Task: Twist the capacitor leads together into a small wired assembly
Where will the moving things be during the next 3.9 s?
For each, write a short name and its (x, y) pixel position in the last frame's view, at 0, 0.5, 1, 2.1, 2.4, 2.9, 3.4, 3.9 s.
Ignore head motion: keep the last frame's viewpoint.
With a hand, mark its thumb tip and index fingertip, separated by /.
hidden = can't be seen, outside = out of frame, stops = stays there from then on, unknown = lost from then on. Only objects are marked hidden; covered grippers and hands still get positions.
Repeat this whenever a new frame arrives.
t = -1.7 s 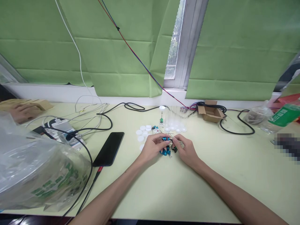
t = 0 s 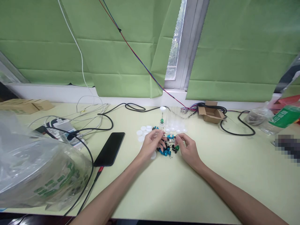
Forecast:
left hand: (164, 130)/(166, 134) (161, 129)/(163, 136) (161, 130)/(167, 143) (161, 137)/(165, 143) (160, 136)/(164, 142) (160, 136)/(164, 142) (162, 137)/(165, 143) (160, 136)/(163, 141)
right hand: (177, 136)/(176, 142) (176, 138)/(174, 141) (175, 140)/(173, 141) (174, 139)/(172, 144) (173, 141)/(172, 137) (173, 140)/(171, 140) (174, 138)/(175, 147) (174, 141)/(172, 135)

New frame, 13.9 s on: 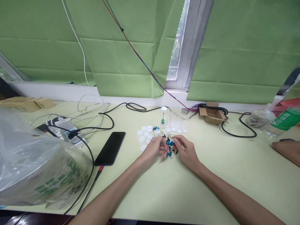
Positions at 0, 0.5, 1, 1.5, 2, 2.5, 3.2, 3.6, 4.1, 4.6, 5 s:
left hand: (164, 140)/(166, 146) (164, 140)/(165, 145) (163, 139)/(164, 143) (164, 140)/(164, 144) (163, 139)/(165, 142) (163, 139)/(167, 142) (164, 138)/(170, 141) (163, 138)/(170, 140) (162, 136)/(168, 141) (164, 139)/(168, 141) (168, 138)/(169, 144)

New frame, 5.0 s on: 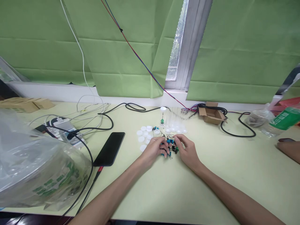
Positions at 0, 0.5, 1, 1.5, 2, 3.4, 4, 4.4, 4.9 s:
left hand: (167, 138)/(169, 144) (170, 137)/(172, 145) (171, 138)/(172, 149) (169, 136)/(170, 147) (169, 137)/(168, 151) stops

